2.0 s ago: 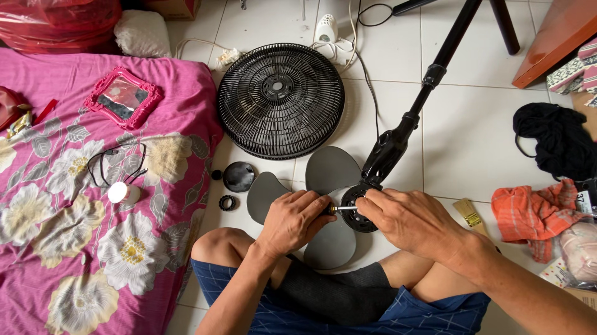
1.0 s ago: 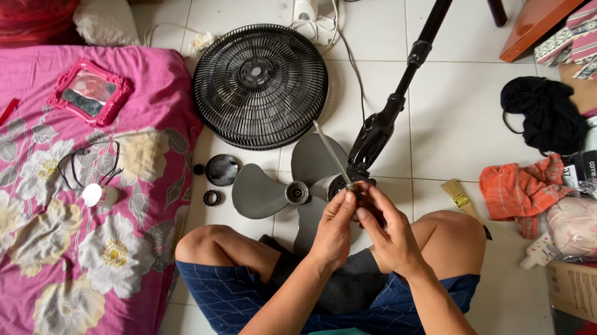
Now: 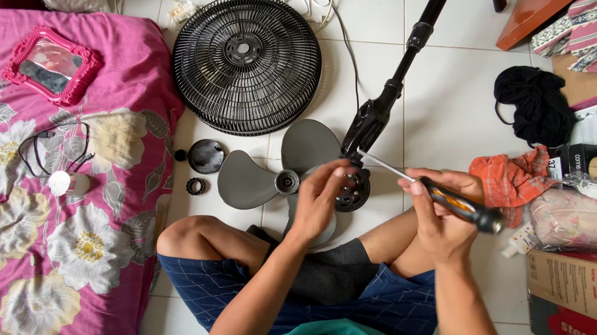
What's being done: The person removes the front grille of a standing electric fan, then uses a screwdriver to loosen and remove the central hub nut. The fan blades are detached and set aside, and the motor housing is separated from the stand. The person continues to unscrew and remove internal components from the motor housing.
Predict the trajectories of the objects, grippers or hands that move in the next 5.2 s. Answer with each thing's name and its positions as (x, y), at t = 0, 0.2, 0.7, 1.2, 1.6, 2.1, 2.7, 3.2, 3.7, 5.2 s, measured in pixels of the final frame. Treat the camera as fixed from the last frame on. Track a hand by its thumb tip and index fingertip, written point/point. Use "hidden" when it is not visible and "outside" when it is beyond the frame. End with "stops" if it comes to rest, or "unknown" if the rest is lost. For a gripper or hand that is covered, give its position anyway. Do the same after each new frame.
screwdriver with black and orange handle: (438, 194) (410, 191) (397, 193) (385, 192) (386, 188) (388, 189) (367, 194) (361, 179) (358, 171) (366, 175)
left hand: (342, 170)/(349, 163) (341, 195)/(335, 165) (351, 199)/(342, 164) (353, 199)/(344, 165) (354, 199)/(344, 165) (354, 199)/(345, 165) (357, 189)/(358, 171) (365, 198)/(336, 158) (364, 215)/(329, 158) (356, 220)/(327, 162)
right hand: (415, 182)/(426, 174) (388, 187)/(401, 182) (377, 190)/(392, 186) (367, 192)/(376, 183) (368, 185)/(376, 178) (369, 188)/(378, 180) (348, 186)/(356, 179) (381, 163)/(374, 182) (344, 170)/(368, 160) (364, 180)/(380, 164)

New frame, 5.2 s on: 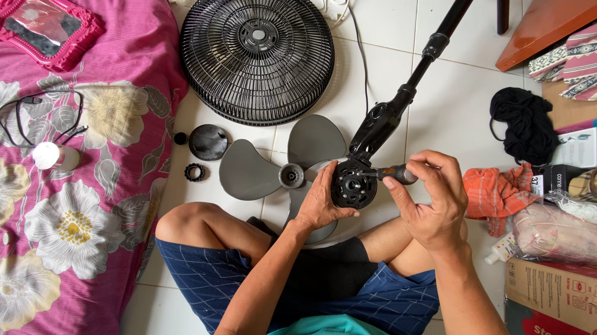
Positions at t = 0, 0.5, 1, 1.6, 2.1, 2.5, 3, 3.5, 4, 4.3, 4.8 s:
screwdriver with black and orange handle: (390, 173) (389, 172) (390, 172) (390, 167) (399, 162) (393, 158) (388, 158) (384, 158) stops
left hand: (358, 219)/(333, 160) (358, 218)/(333, 160) (358, 218)/(332, 159) (357, 217)/(332, 158) (367, 207)/(333, 146) (383, 170)/(389, 147) (378, 170)/(380, 150) stops
right hand: (388, 178)/(406, 163) (385, 177)/(401, 165) (388, 176)/(409, 163) (392, 174)/(402, 154) (392, 168)/(403, 150) (390, 164)/(408, 144) (384, 162)/(402, 141) (381, 166)/(397, 143) stops

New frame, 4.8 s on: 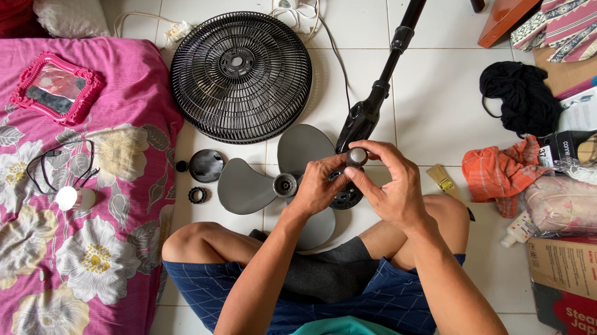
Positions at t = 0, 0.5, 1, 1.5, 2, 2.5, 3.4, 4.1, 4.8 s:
screwdriver with black and orange handle: (354, 159) (354, 162) (354, 161) (358, 166) (346, 172) (338, 174) (339, 174) (337, 183) (332, 180)
left hand: (355, 175)/(357, 157) (350, 178)/(352, 154) (345, 175)/(352, 156) (348, 172)/(353, 157) (332, 183)/(337, 168) (328, 183)/(334, 169) (329, 184)/(334, 170) (329, 187)/(335, 174) (327, 183)/(329, 175)
right hand: (347, 171)/(355, 146) (346, 171)/(354, 146) (346, 174)/(354, 147) (344, 171)/(353, 153) (330, 179)/(337, 160) (323, 183)/(331, 163) (324, 183)/(330, 163) (318, 182)/(336, 173) (323, 195)/(326, 169)

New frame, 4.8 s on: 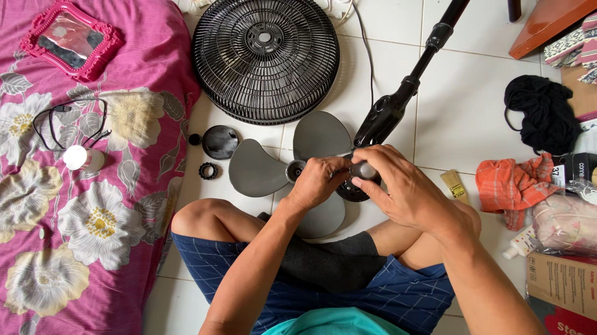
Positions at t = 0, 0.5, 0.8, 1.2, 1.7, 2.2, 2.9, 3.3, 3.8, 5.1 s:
screwdriver with black and orange handle: (359, 170) (357, 162) (361, 160) (354, 162) (359, 158) (359, 159) (360, 164) (363, 174) (372, 155) (362, 142)
gray three-blade fan propeller: (297, 170) (297, 170) (297, 170) (297, 170) (297, 170) (297, 170) (292, 172) (294, 164) (272, 101) (263, 36)
left hand: (349, 174)/(352, 166) (350, 173)/(354, 160) (350, 173)/(355, 153) (354, 173)/(354, 155) (355, 173)/(356, 152) (357, 173)/(356, 152) (363, 181)/(358, 164) (362, 186)/(360, 168) (372, 171)/(369, 155) (361, 161)/(364, 142)
right hand: (353, 185)/(358, 158) (346, 176)/(357, 145) (350, 168)/(361, 146) (347, 172)/(358, 146) (349, 169)/(358, 147) (347, 166)/(359, 145) (286, 212)/(296, 195) (284, 188)/(301, 177) (265, 125)/(284, 112) (335, 205)/(341, 203)

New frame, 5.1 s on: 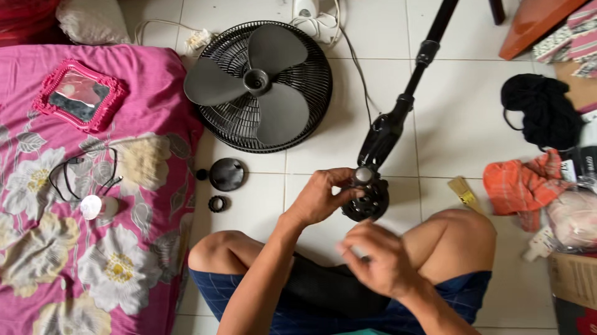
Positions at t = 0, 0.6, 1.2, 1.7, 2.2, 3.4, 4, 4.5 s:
screwdriver with black and orange handle: (361, 178) (363, 197) (359, 193) stops
left hand: (362, 196)/(363, 178) (358, 205)/(361, 190) (357, 204)/(358, 183) (354, 202)/(357, 184) (357, 201)/(361, 188) (355, 200)/(357, 190) stops
right hand: (341, 247)/(347, 244) (352, 210)/(365, 191) (358, 210)/(366, 187) stops

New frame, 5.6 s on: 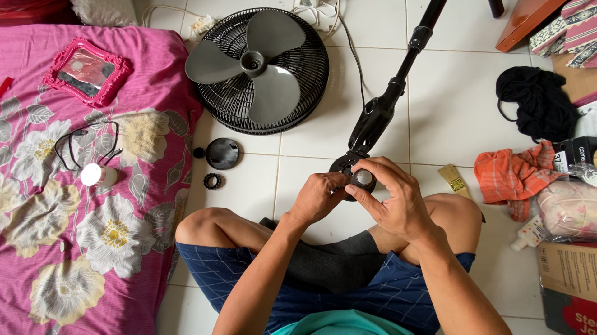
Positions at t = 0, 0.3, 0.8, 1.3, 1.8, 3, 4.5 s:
screwdriver with black and orange handle: (359, 180) (359, 181) (351, 183) (349, 187) (355, 176) (355, 183) (350, 193)
right hand: (347, 189)/(354, 166) (347, 190)/(354, 167) (337, 191)/(343, 170) (337, 196)/(346, 175) (352, 192)/(357, 166) (345, 195)/(351, 169) (342, 202)/(344, 178)

